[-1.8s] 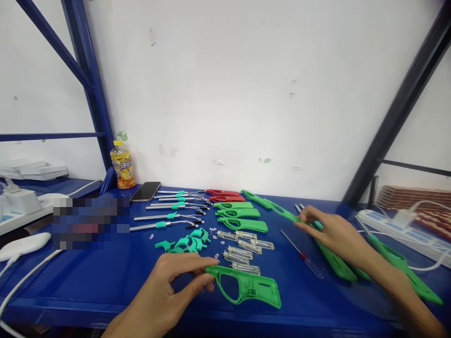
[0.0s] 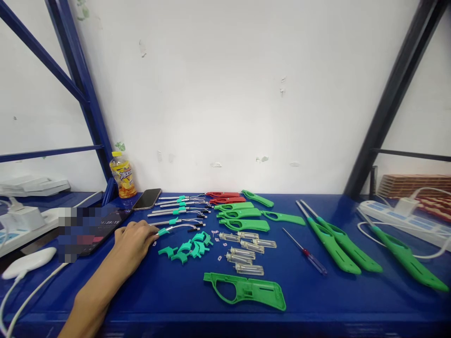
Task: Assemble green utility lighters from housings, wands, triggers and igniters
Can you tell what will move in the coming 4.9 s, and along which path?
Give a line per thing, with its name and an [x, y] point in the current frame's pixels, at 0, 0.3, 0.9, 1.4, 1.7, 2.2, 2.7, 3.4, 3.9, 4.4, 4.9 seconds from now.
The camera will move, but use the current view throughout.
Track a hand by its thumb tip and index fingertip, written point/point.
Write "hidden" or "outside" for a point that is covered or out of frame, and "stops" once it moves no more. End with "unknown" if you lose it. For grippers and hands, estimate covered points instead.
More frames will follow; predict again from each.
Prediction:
metal wand with teal collar and wires: [163, 232] [167, 224] [212, 259] [201, 271] [201, 272] [201, 275] [199, 282] [202, 282] [198, 280] [196, 281] [194, 282]
left hand: [155, 231]/[159, 235] [162, 226]/[165, 226] [200, 261]/[217, 251] [199, 270]/[206, 271] [201, 271]/[210, 270] [202, 275]/[212, 269] [197, 286]/[215, 271] [200, 289]/[220, 282] [187, 291]/[222, 280] [178, 288]/[221, 285] [172, 296]/[219, 286]

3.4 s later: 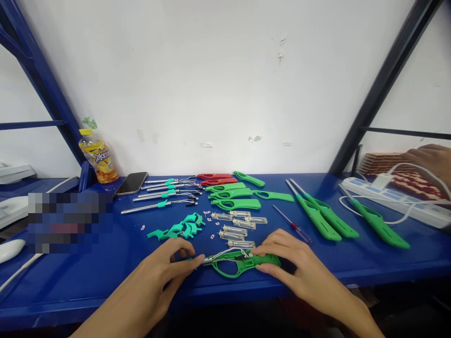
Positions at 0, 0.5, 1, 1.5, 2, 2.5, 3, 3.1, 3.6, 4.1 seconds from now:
left hand: [192, 268]/[212, 259] [178, 270]/[214, 257] [169, 269]/[213, 261] [163, 277]/[212, 262] [196, 270]/[211, 260] [180, 279]/[227, 257] [179, 289]/[232, 260] [179, 291]/[232, 259] [180, 298]/[229, 257] [177, 297]/[230, 258]
right hand: [258, 266]/[249, 257] [257, 268]/[249, 262] [257, 267]/[250, 262] [251, 267]/[247, 260] [250, 255]/[251, 261] [249, 262]/[254, 266] [253, 258]/[255, 267] [253, 259]/[255, 268] [250, 260]/[254, 267] [249, 262]/[253, 269]

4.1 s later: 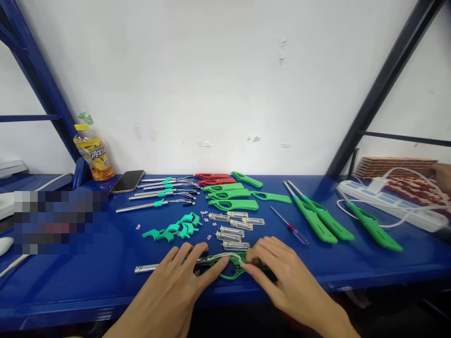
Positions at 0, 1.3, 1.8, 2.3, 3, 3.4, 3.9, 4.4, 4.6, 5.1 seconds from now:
metal wand with teal collar and wires: [189, 264] [160, 255] [160, 255] [160, 255] [160, 255] [160, 255] [160, 255] [160, 255] [160, 255] [165, 252]
teal plastic trigger: hidden [180, 232] [202, 245] [219, 257] [230, 263] [232, 261] [231, 262] [233, 261] stops
left hand: [171, 299]/[226, 260] [195, 230]/[188, 226] [199, 231]/[201, 235] [210, 248]/[219, 252] [216, 254]/[229, 259] [221, 252]/[229, 260] [221, 252]/[227, 262] [209, 251]/[231, 255] [208, 251]/[231, 254] [221, 259]/[236, 257]

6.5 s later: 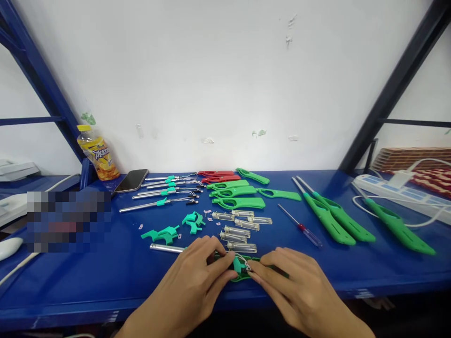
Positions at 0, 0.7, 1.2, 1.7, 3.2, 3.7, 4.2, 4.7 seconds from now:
green lower housing half: [247, 269] [247, 268] [248, 269] [250, 270] [257, 271] stops
metal wand with teal collar and wires: [182, 250] [184, 249] [184, 250] [195, 261] [194, 265] stops
clear fuel tank: [242, 247] [242, 247] [242, 247] [242, 247] [238, 246] [241, 210] stops
left hand: [231, 267]/[239, 264] [229, 267]/[237, 267] [231, 269]/[237, 267] [209, 253]/[223, 251] [212, 220]/[215, 233] [224, 208]/[230, 213] [224, 203]/[229, 207] [226, 204]/[230, 209]
right hand: [259, 272]/[248, 269] [256, 265]/[254, 277] [255, 271]/[254, 279] [258, 265]/[253, 258] [238, 245]/[238, 244] [240, 214]/[235, 205] [239, 217]/[233, 213] [239, 220]/[233, 216]

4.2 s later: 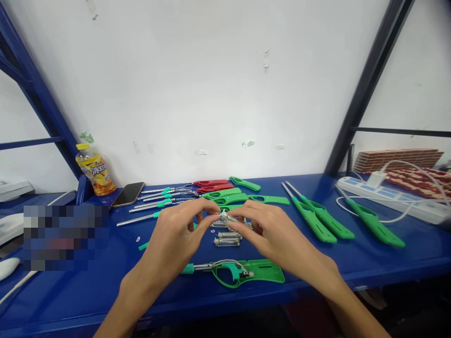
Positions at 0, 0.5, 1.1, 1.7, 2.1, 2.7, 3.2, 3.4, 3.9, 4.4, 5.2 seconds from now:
metal wand with teal collar and wires: [188, 269] [188, 269] [188, 269] [188, 269] [188, 269] [188, 269] [188, 269] [188, 269] [161, 272] stops
clear fuel tank: [231, 218] [231, 218] [231, 217] [229, 219] [225, 217] [226, 217] [255, 213] [258, 245] [252, 268] [254, 273] [254, 269]
left hand: [215, 212]/[220, 215] [216, 212]/[220, 217] [215, 213]/[222, 216] [199, 227]/[210, 243] [202, 232]/[213, 244] [201, 226]/[213, 241] [221, 239]/[239, 233] [220, 263]/[234, 250] [218, 266]/[234, 264] stops
right hand: [228, 223]/[224, 220] [228, 227]/[224, 223] [230, 223]/[225, 220] [233, 225]/[225, 220] [234, 221]/[226, 225] [233, 222]/[226, 221] [249, 228]/[251, 228] [251, 260]/[251, 254] [251, 261]/[245, 267] [251, 260]/[243, 270] [255, 262]/[244, 267]

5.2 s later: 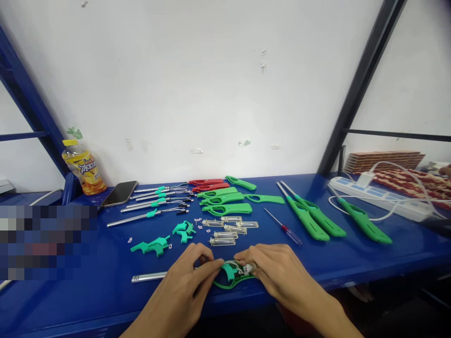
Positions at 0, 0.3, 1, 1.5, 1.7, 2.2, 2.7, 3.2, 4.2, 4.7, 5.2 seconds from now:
metal wand with teal collar and wires: [156, 276] [156, 275] [155, 275] [155, 270] [155, 270] [157, 267] stops
clear fuel tank: [250, 269] [250, 270] [243, 268] [250, 275] [248, 270] [249, 267] [246, 267] [255, 257] [242, 260] stops
left hand: [214, 267]/[232, 262] [214, 266]/[232, 261] [211, 266]/[230, 268] [216, 268]/[228, 268] [216, 268]/[225, 273] [216, 268]/[226, 273] [215, 268]/[230, 260] [220, 259]/[230, 260] [222, 261]/[231, 263] [220, 263]/[230, 261] [218, 258]/[223, 261]
right hand: [251, 261]/[240, 267] [253, 263]/[242, 270] [247, 256]/[233, 265] [244, 260]/[236, 273] [245, 258]/[237, 274] [243, 259]/[238, 277] [243, 262]/[235, 276] [240, 258]/[256, 273] [238, 262]/[234, 264] [237, 265]/[233, 267] [238, 260]/[233, 262]

